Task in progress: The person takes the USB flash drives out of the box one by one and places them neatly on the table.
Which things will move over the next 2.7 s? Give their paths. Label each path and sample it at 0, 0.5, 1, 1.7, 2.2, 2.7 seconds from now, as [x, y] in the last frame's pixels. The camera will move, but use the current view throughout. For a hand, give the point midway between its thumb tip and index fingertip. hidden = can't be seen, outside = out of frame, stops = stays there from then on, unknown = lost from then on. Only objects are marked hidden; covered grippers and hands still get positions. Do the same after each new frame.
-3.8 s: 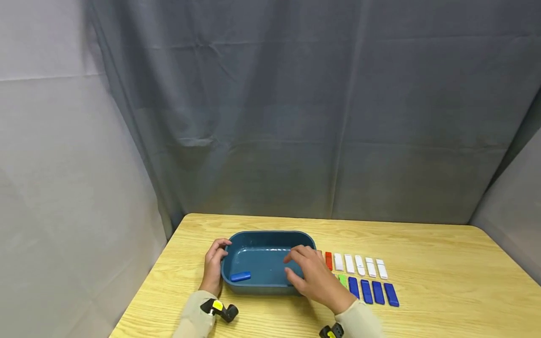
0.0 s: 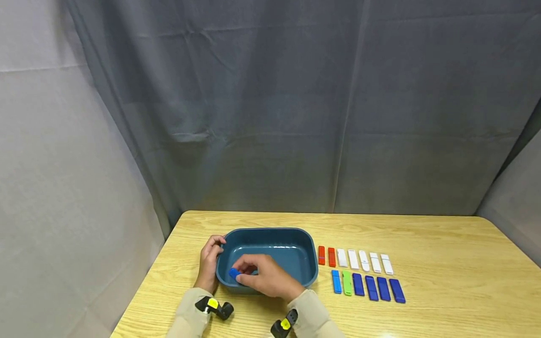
blue USB flash drive: [235, 274] [240, 265] [242, 257] [241, 265] [256, 264] [289, 273]
right hand: [243, 272] [245, 256] [248, 254] [246, 264] [262, 263] [292, 269]

